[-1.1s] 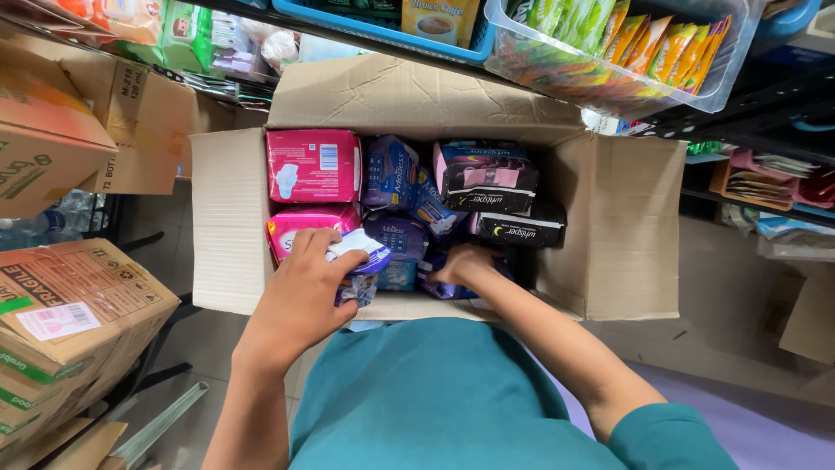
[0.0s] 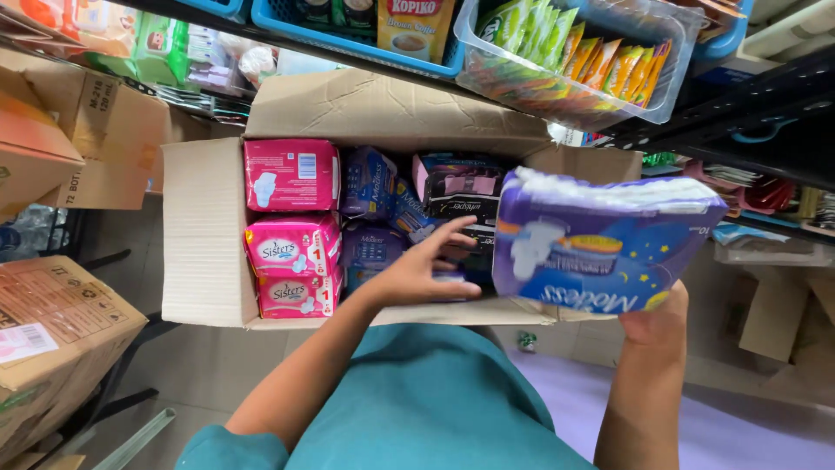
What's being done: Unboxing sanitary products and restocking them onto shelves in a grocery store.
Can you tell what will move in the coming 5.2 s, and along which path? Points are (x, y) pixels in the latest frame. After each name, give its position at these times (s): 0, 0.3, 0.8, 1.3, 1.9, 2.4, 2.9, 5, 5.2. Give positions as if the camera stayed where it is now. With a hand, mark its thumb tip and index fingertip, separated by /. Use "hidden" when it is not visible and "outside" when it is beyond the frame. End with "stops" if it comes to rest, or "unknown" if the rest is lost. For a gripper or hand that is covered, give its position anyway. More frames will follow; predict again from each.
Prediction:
large purple-blue Modess pack: (600, 244) (513, 272) (655, 124) hidden hidden hidden hidden hidden hidden
left hand: (467, 288)/(469, 220) (498, 273)/(506, 161) (555, 170)/(454, 33) unknown
right hand: (659, 248)/(637, 226) (582, 195)/(581, 227) (652, 225)/(726, 125) unknown

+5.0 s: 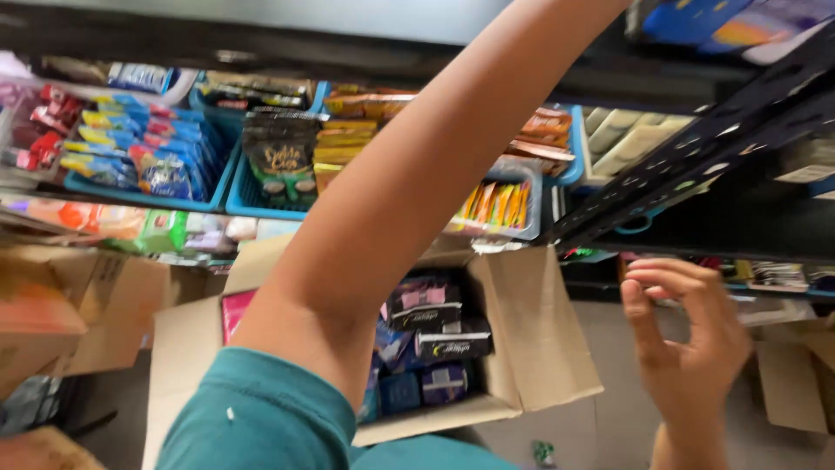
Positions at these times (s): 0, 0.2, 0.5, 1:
right hand: (622, 283)/(632, 282) (490, 343)/(492, 337) (414, 410)/(420, 393) (409, 350)/(405, 352)

